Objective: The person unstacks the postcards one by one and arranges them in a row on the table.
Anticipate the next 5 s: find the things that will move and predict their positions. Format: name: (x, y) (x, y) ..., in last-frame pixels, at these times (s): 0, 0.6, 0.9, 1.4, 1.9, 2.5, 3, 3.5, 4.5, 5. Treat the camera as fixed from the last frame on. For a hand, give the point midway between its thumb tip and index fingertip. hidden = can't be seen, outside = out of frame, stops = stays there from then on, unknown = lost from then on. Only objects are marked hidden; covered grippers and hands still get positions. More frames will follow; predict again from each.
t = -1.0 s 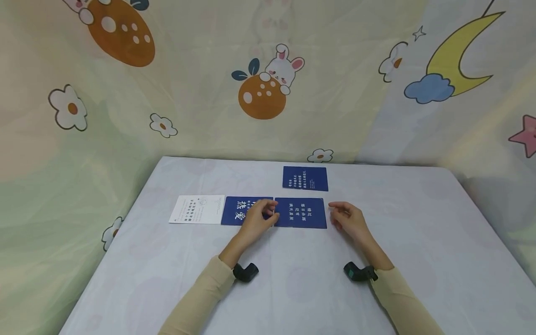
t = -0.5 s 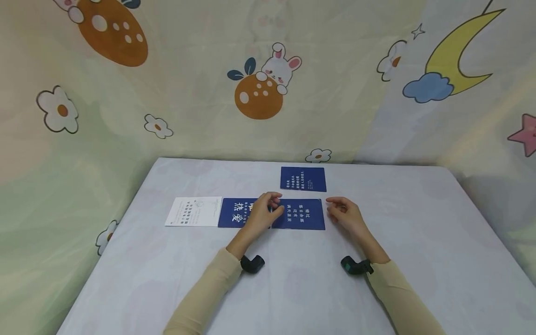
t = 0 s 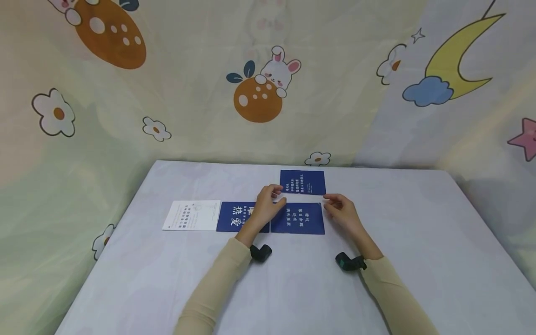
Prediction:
blue postcard with small white text: (302, 182) (302, 182) (302, 182) (304, 182) (305, 184) (307, 183) (310, 184) (320, 190) (340, 203) (347, 209)
left hand: (286, 194) (284, 194) (285, 195) (285, 195) (285, 195) (285, 192) (288, 194) (298, 200) (318, 214) (324, 223)
right hand: (328, 201) (330, 198) (330, 198) (331, 195) (333, 195) (335, 195) (337, 197) (349, 202) (372, 215) (379, 219)

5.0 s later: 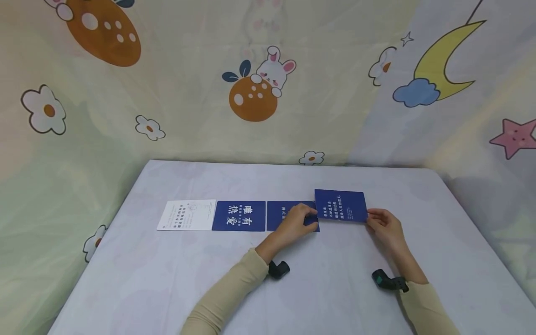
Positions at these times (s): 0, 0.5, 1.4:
blue postcard with small white text: (341, 206) (345, 212) (344, 217)
left hand: (319, 220) (325, 227) (325, 234)
right hand: (371, 215) (377, 221) (377, 226)

